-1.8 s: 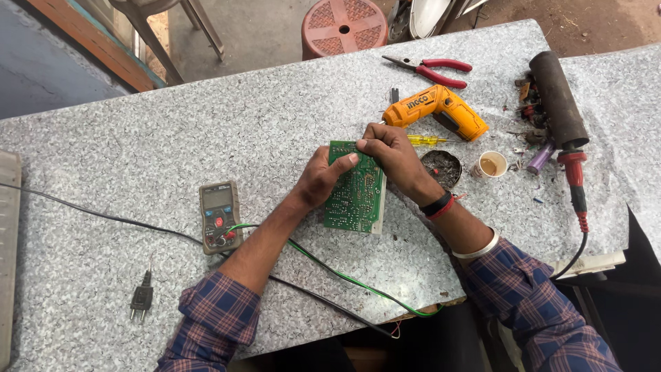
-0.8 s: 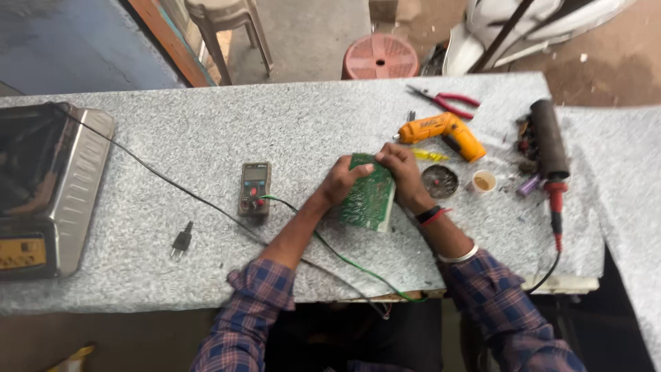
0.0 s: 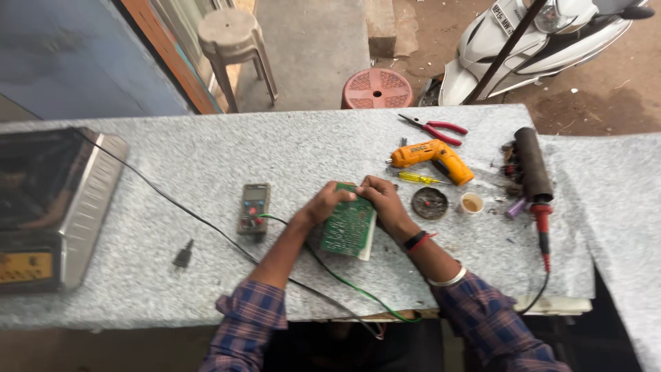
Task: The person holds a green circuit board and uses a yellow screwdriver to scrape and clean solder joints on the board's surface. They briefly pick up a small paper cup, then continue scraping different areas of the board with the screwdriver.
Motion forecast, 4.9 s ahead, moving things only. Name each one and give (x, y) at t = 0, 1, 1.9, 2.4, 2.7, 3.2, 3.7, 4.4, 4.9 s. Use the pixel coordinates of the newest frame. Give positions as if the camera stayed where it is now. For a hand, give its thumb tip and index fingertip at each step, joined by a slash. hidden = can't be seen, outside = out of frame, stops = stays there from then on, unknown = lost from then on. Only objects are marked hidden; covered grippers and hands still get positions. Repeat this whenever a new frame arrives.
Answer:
green circuit board: (350, 222) (361, 233) (370, 224) (365, 233) (362, 234) (361, 234) (363, 234) (356, 237) (356, 239)
left hand: (360, 193)/(367, 196) (359, 205)/(371, 206) (379, 186)/(377, 203) (378, 193)/(372, 207) (368, 203)/(368, 212) (363, 207)/(368, 212) (364, 207)/(367, 213) (357, 211)/(363, 200) (353, 214)/(361, 208)
right hand: (354, 184)/(359, 192) (357, 196)/(361, 202) (377, 184)/(378, 195) (370, 196)/(369, 204) (363, 200)/(365, 206) (363, 200)/(366, 208) (364, 201)/(368, 208) (418, 224)/(421, 210) (472, 221)/(497, 199)

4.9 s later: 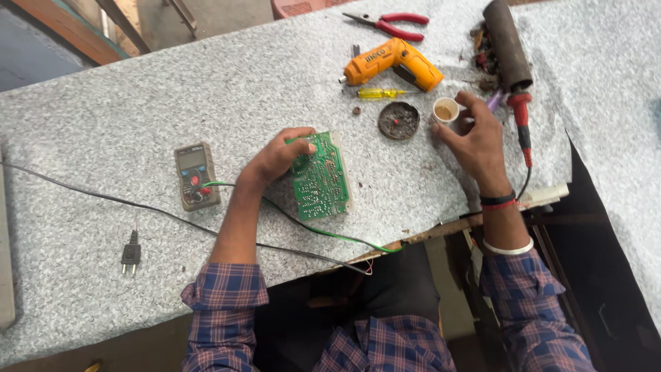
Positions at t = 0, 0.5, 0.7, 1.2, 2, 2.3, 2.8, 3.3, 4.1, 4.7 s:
green circuit board: (318, 176) (326, 174) (329, 176) (331, 177) (332, 174) (330, 174) (329, 171) stops
small white paper cup: (445, 112) (430, 120) (413, 172) (356, 260) (399, 259) (392, 216) (362, 99) (364, 99) (431, 251) hidden
left hand: (309, 149)/(316, 141) (317, 147)/(322, 137) (319, 148)/(325, 140) (322, 149)/(327, 135) (324, 147)/(329, 142) (323, 146)/(325, 152) (322, 144)/(329, 144) stops
right hand: (436, 128)/(459, 98) (424, 144)/(424, 106) (419, 212)/(382, 153) (329, 324)/(398, 267) (398, 287)/(446, 246) (427, 223)/(357, 207) (357, 116)/(359, 88) (358, 116)/(361, 89) (409, 205)/(404, 217) (490, 346)/(477, 307)

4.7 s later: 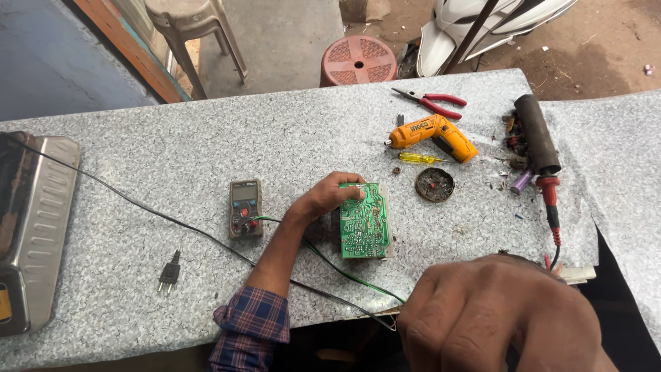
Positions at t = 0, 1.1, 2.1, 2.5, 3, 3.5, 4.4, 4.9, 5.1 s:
small white paper cup: hidden (417, 170) (421, 181) (529, 311) hidden hidden (460, 241) hidden hidden
right hand: outside/(544, 365) (415, 182)/(419, 161) (423, 191)/(423, 169) (605, 335)/(491, 280) outside outside (467, 264)/(465, 223) outside (569, 199)/(561, 195)

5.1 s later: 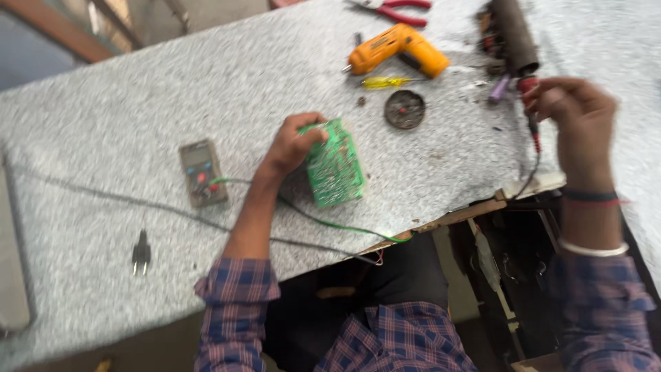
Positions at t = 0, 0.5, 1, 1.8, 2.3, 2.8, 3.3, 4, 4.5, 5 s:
green circuit board: (334, 163) (317, 118) (297, 124) (311, 138) (310, 136) (312, 127) (310, 129) stops
yellow hand screwdriver: (389, 83) (389, 83) (379, 76) (371, 41) (361, 78) (359, 80) (357, 76) (355, 72) (356, 66) (353, 71)
left hand: (322, 135)/(327, 131) (283, 100)/(292, 96) (261, 87)/(282, 98) (288, 90)/(308, 108) (306, 99)/(309, 100) (298, 94)/(298, 94) (300, 94)/(301, 96) (301, 95)/(303, 98) stops
right hand: (549, 95)/(542, 92) (315, 83)/(300, 67) (386, 66)/(388, 60) (366, 58)/(360, 44) (343, 92)/(341, 86) (338, 97)/(335, 93) (337, 93)/(334, 89) stops

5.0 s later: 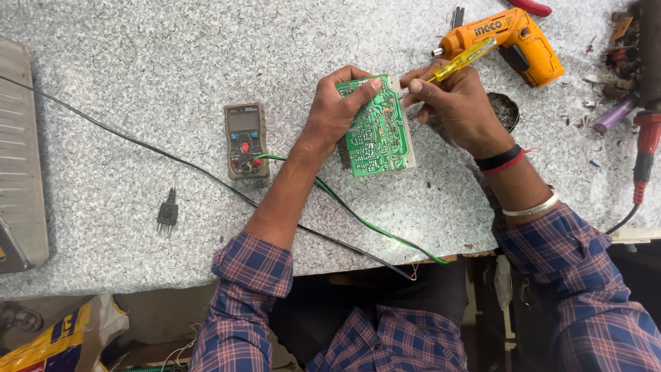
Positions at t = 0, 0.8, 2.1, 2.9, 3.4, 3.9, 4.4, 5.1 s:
yellow hand screwdriver: (451, 67) (459, 65) (453, 63) (452, 76) (455, 95) (462, 79) (459, 79) (460, 94)
right hand: (416, 83)/(416, 85) (416, 80)/(426, 86) (414, 79)/(408, 81) (410, 96)/(405, 86) (408, 121)/(406, 112) (413, 95)/(411, 100) (411, 98)/(413, 101) (409, 109)/(414, 109)

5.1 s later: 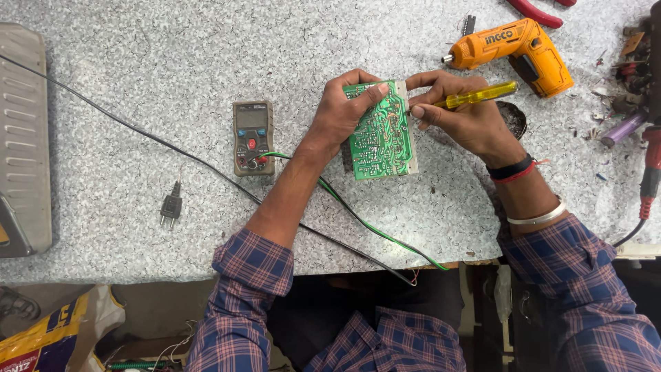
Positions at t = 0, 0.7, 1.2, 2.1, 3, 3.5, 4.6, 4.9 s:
right hand: (416, 112)/(420, 112) (417, 103)/(418, 107) (418, 113)/(421, 115) (417, 114)/(416, 116) (416, 110)/(417, 111) (416, 105)/(413, 107) (413, 99)/(411, 103) (415, 97)/(414, 102)

